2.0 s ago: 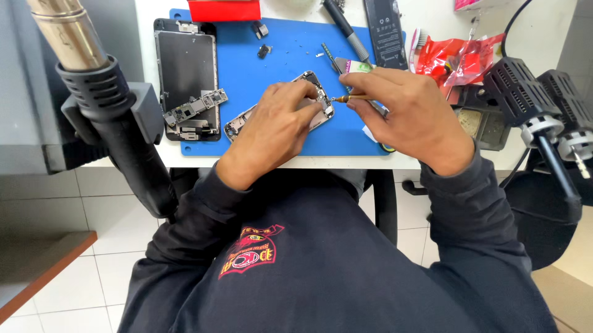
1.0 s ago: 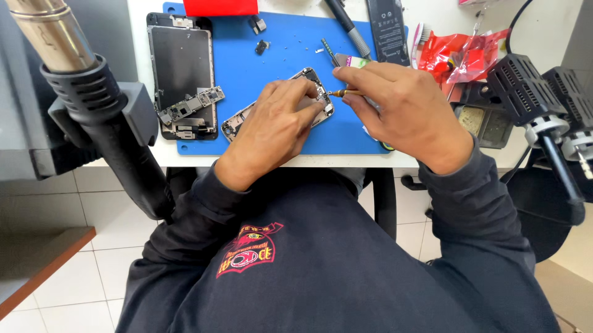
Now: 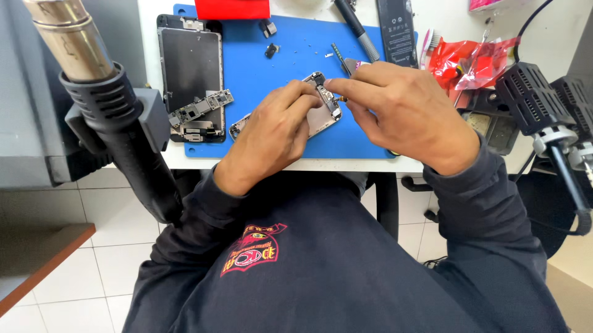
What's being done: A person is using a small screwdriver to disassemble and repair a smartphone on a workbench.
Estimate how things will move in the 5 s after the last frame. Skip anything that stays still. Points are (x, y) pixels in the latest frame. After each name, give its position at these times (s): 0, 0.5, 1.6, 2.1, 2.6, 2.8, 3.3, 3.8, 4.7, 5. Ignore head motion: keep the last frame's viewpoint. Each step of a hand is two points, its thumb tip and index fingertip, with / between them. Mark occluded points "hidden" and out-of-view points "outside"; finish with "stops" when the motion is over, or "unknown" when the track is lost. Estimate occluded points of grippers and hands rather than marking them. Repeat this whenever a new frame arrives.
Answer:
gold precision screwdriver: (343, 98) (344, 95) (373, 75) (372, 75) (365, 63) (364, 61) (348, 54) (321, 65) (351, 68) (355, 72)
left hand: (298, 116)/(318, 104) (298, 110)/(316, 99) (309, 108)/(312, 98) (313, 107)/(320, 96) (312, 111)/(319, 94) (311, 113)/(317, 96) (313, 127)/(311, 102) (307, 128)/(304, 101) (293, 81)/(287, 76) (297, 83)/(297, 85)
right hand: (355, 92)/(332, 84) (353, 91)/(324, 74) (367, 77)/(367, 48) (363, 77)/(366, 47) (359, 63)/(367, 34) (354, 60)/(361, 34) (341, 53)/(344, 26) (314, 66)/(312, 41) (351, 60)/(354, 44) (356, 66)/(358, 52)

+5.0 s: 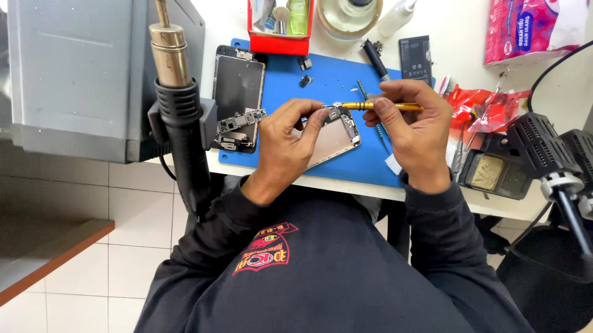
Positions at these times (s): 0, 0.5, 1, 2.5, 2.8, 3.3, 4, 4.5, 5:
gold precision screwdriver: (375, 105) (383, 114) (385, 117) (406, 114) (403, 111) (389, 115) (385, 113) (354, 119) (352, 116)
left hand: (324, 109)/(324, 111) (330, 114)/(335, 115) (333, 118)/(337, 120) (332, 127)/(332, 117) (342, 150)/(346, 133) (341, 147)/(345, 127) stops
right hand: (376, 100)/(379, 89) (386, 109)/(388, 94) (387, 114)/(392, 98) (407, 110)/(419, 89) (395, 110)/(413, 75) (378, 117)/(385, 78) (373, 116)/(378, 78) (358, 118)/(343, 104) (359, 117)/(345, 103)

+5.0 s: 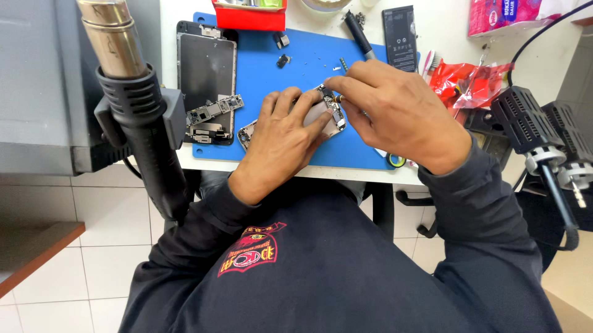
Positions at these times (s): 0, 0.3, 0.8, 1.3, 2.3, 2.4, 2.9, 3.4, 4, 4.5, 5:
gold precision screwdriver: (339, 98) (338, 98) (336, 97) (338, 97) (342, 95) (342, 94) (356, 92) (360, 93) (373, 81) (374, 80) (369, 65)
left hand: (325, 129)/(328, 111) (326, 131)/(329, 111) (325, 129)/(329, 110) (324, 131)/(328, 112) (320, 130)/(328, 112) (320, 128)/(329, 109) (321, 131)/(329, 109) (321, 131)/(328, 111) (324, 122)/(321, 110) (319, 93)/(315, 96) (292, 78)/(292, 75)
right hand: (347, 99)/(330, 84) (337, 97)/(340, 86) (338, 103)/(312, 66) (342, 98)/(317, 73) (336, 94)/(322, 71) (337, 102)/(319, 63) (349, 92)/(338, 58) (347, 96)/(343, 63) (361, 83)/(366, 44) (358, 80)/(369, 38) (360, 63)/(370, 28)

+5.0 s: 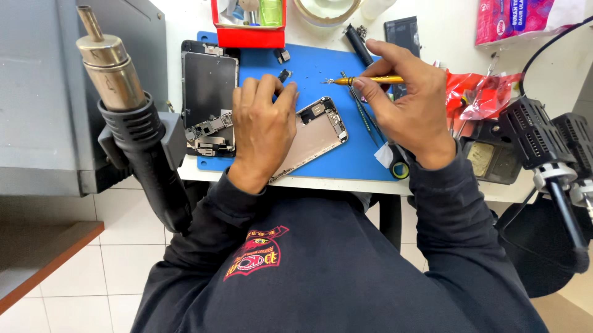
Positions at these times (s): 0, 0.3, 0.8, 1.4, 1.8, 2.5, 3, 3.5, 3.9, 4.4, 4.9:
gold precision screwdriver: (367, 80) (354, 84) (351, 85) (354, 106) (357, 109) (378, 112) (373, 111) (371, 110) (368, 111) (337, 112) hidden
left hand: (293, 92)/(292, 89) (284, 93)/(288, 83) (290, 100)/(286, 87) (303, 110)/(300, 113) (305, 113)/(304, 113) (313, 122)/(307, 115) (326, 132)/(330, 123) (328, 131)/(330, 122) (326, 130)/(328, 123) (325, 133)/(331, 121) (324, 135)/(327, 124)
right hand: (358, 78)/(367, 44) (342, 83)/(351, 50) (342, 85)/(350, 52) (344, 108)/(357, 71) (348, 111)/(362, 74) (366, 111)/(383, 73) (360, 110)/(369, 76) (358, 109)/(364, 76) (354, 111)/(361, 76) (340, 111)/(338, 101) (336, 110)/(334, 92)

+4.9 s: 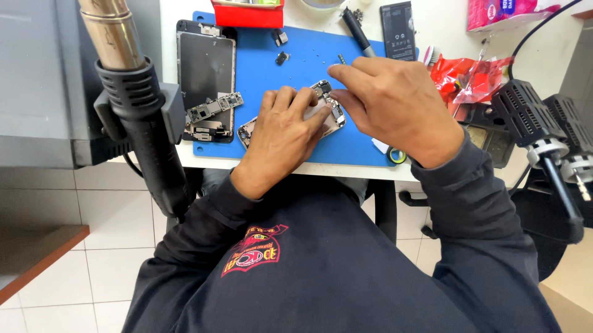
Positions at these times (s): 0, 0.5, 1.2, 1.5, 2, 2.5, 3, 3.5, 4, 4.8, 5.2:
gold precision screwdriver: hidden hidden hidden hidden (345, 89) (369, 83) (369, 53) (352, 46) (375, 58) (378, 72) (379, 76)
left hand: (324, 119)/(327, 107) (324, 119)/(328, 107) (326, 124)/(331, 106) (328, 124)/(330, 105) (327, 125)/(326, 109) (323, 130)/(320, 118) (318, 116)/(315, 109) (312, 116)/(309, 110) (317, 87)/(313, 79) (320, 85)/(318, 92) (320, 90)/(319, 96)
right hand: (338, 91)/(335, 72) (340, 89)/(330, 69) (345, 92)/(322, 74) (341, 89)/(330, 65) (343, 93)/(328, 67) (358, 86)/(354, 52) (361, 53)/(366, 19) (341, 46)/(341, 13) (370, 48)/(380, 22) (373, 61)/(380, 40) (373, 66)/(382, 43)

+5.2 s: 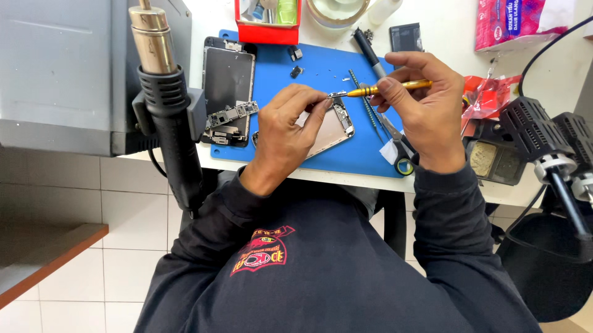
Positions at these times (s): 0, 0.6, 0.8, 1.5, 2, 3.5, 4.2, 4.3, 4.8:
gold precision screwdriver: (383, 88) (383, 89) (384, 89) (390, 89) (390, 101) (382, 103) (362, 103) (356, 104) (351, 107)
left hand: (327, 99)/(326, 105) (330, 100)/(329, 103) (330, 99)/(329, 103) (329, 109)/(327, 106) (339, 127)/(336, 123) (341, 133)/(338, 122) stops
right hand: (377, 79)/(386, 58) (379, 79)/(386, 60) (380, 79)/(387, 60) (386, 81)/(397, 57) (380, 101)/(390, 67) (369, 104)/(373, 72) (358, 107)/(348, 81) (359, 104)/(349, 82) (359, 105)/(345, 98)

